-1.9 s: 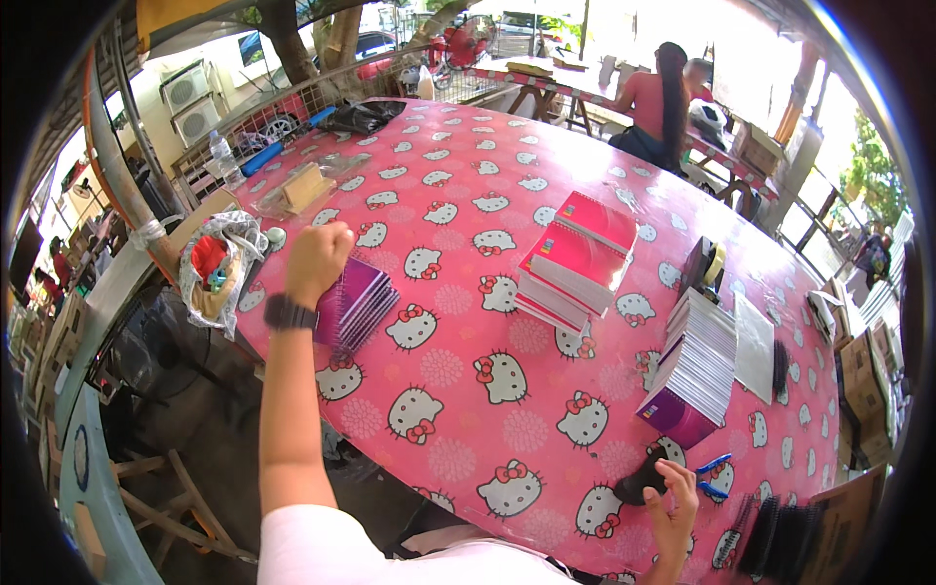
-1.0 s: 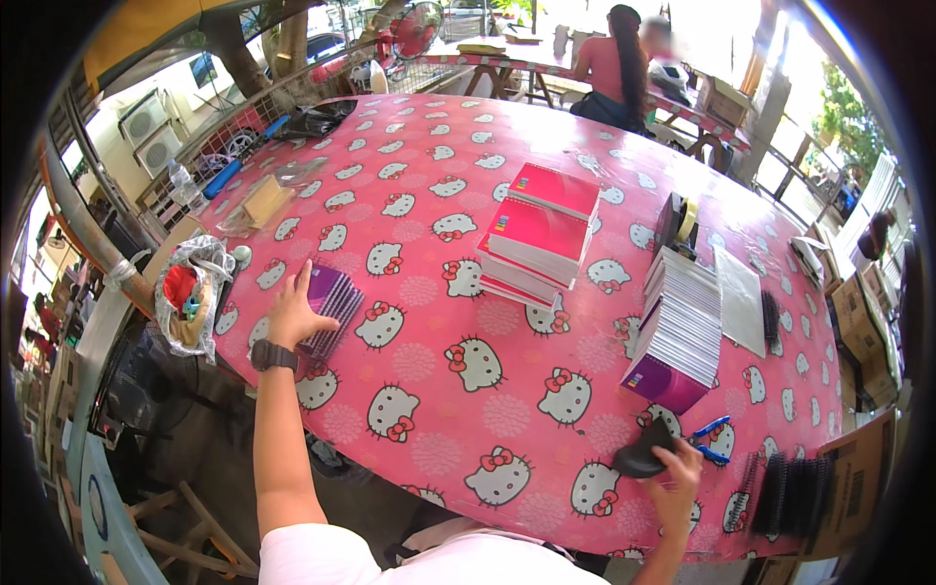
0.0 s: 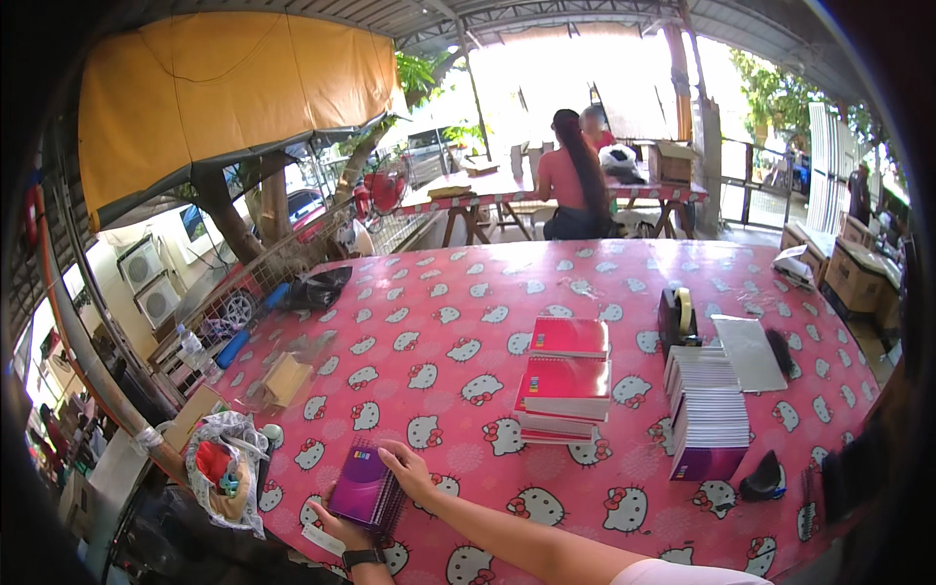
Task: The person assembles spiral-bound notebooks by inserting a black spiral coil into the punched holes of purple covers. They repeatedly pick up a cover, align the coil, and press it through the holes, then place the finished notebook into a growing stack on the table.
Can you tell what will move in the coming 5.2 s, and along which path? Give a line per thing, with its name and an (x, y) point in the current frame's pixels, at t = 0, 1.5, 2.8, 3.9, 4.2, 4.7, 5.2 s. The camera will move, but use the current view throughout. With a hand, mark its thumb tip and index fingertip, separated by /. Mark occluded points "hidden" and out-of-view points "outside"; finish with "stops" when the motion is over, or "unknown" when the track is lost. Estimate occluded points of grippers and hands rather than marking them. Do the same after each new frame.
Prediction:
purple pocket notebook: (708, 464) (708, 464) (711, 467) (689, 522) (684, 521) (680, 522) (666, 531)
black spiral coil: hidden hidden (723, 508) (742, 518) (739, 520) (728, 526) (726, 544)
left hand: (308, 505)/(331, 487) (325, 493)/(339, 477) (694, 463)/(700, 454) (682, 528)/(696, 518) (685, 527)/(697, 520) (687, 529)/(698, 517) (700, 546)/(701, 535)
right hand: (381, 450)/(381, 441) (382, 450)/(379, 442) (724, 513)/(725, 506) (729, 523)/(728, 509) (721, 524)/(723, 513) (716, 532)/(715, 511) (782, 524)/(801, 500)

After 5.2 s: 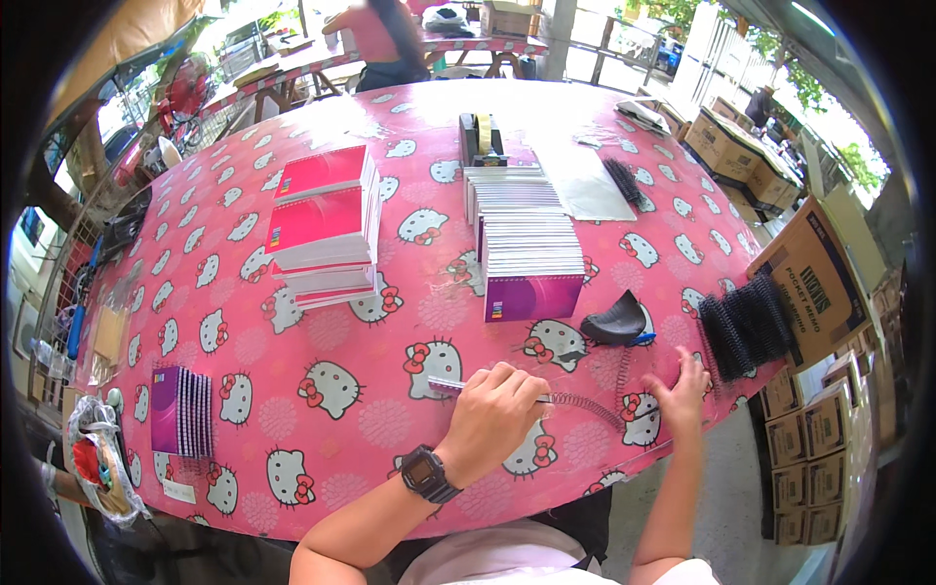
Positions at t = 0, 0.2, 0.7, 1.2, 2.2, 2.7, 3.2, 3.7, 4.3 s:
black curved rubber pad: (616, 319) (616, 319) (616, 319) (616, 319) (616, 319) (616, 319) (616, 319) (621, 322) (562, 376)
purple pocket notebook: (486, 392) (480, 388) (478, 392) (478, 394) (483, 393) (484, 393) (493, 397) (503, 395) (505, 401)
black spiral coil: (582, 404) (579, 405) (582, 407) (575, 407) (572, 411) (576, 415) (586, 441) (594, 408) (581, 427)
black spiral coil: (623, 376) (623, 376) (642, 364) (645, 353) (654, 359) (650, 363) (699, 302) hidden hidden
left hand: (546, 407)/(542, 393) (548, 402)/(540, 391) (544, 408)/(531, 393) (540, 408)/(530, 396) (542, 413)/(531, 397) (539, 414)/(527, 397) (529, 412)/(520, 396) (515, 402)/(504, 386) (515, 410)/(500, 397)
right hand: (660, 373)/(678, 346) (657, 367)/(666, 345) (639, 357)/(652, 342) (658, 330)/(653, 318) (652, 356)/(652, 321) (643, 363)/(642, 357) (687, 326)/(703, 311) (607, 346)/(627, 307) (570, 399)/(560, 373)

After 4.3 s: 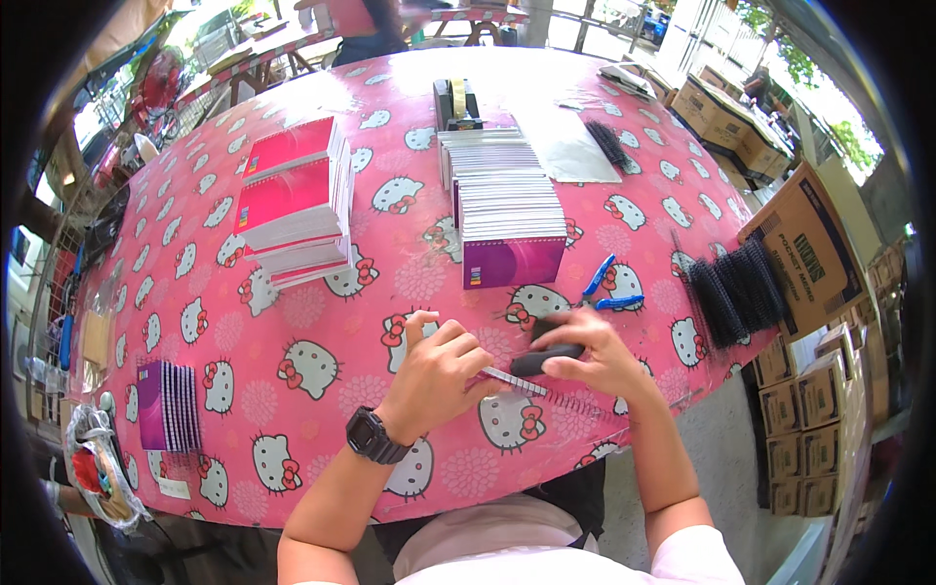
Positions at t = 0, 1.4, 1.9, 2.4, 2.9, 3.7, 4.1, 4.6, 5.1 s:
black curved rubber pad: (547, 348) (489, 334) (542, 307) (542, 307) (542, 307) (628, 305) (636, 307) stops
purple pocket notebook: (490, 376) (469, 364) (483, 370) (475, 418) (214, 369) (156, 390) (142, 409) stops
black spiral coil: (570, 402) (519, 367) (497, 358) (469, 386) (198, 338) (171, 386) hidden hidden hidden
purple pocket notebook: (512, 263) (512, 263) (512, 263) (512, 263) (512, 263) (512, 263) (515, 262) (476, 367) (489, 369)
left hand: (500, 386)/(483, 372) (444, 348)/(447, 325) (467, 365)/(464, 345) (483, 384)/(475, 372) (174, 396)/(164, 376) (166, 417)/(146, 409) (195, 397)/(181, 386) (446, 373)/(434, 345) (466, 382)/(496, 359)
right hand: (556, 372)/(545, 345) (500, 341)/(493, 320) (479, 383)/(484, 341) (480, 392)/(496, 371) (534, 361)/(550, 277) (612, 314)/(638, 264) (546, 244)/(546, 225) (516, 358)/(518, 341) (624, 295)/(622, 288)

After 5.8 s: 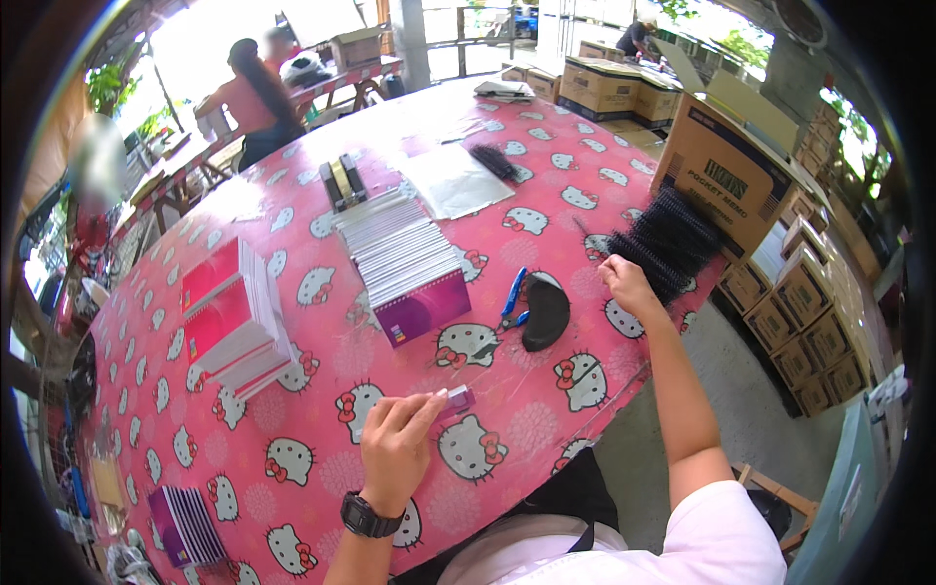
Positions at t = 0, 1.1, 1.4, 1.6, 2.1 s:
purple pocket notebook: (433, 407) (425, 412) (407, 421) stops
black spiral coil: (610, 260) (498, 367) (473, 382) (488, 387) (487, 392)
right hand: (596, 270)/(598, 272) (482, 380)/(476, 360) (464, 387)/(457, 366) (474, 401)/(466, 383) (468, 412)/(455, 392)

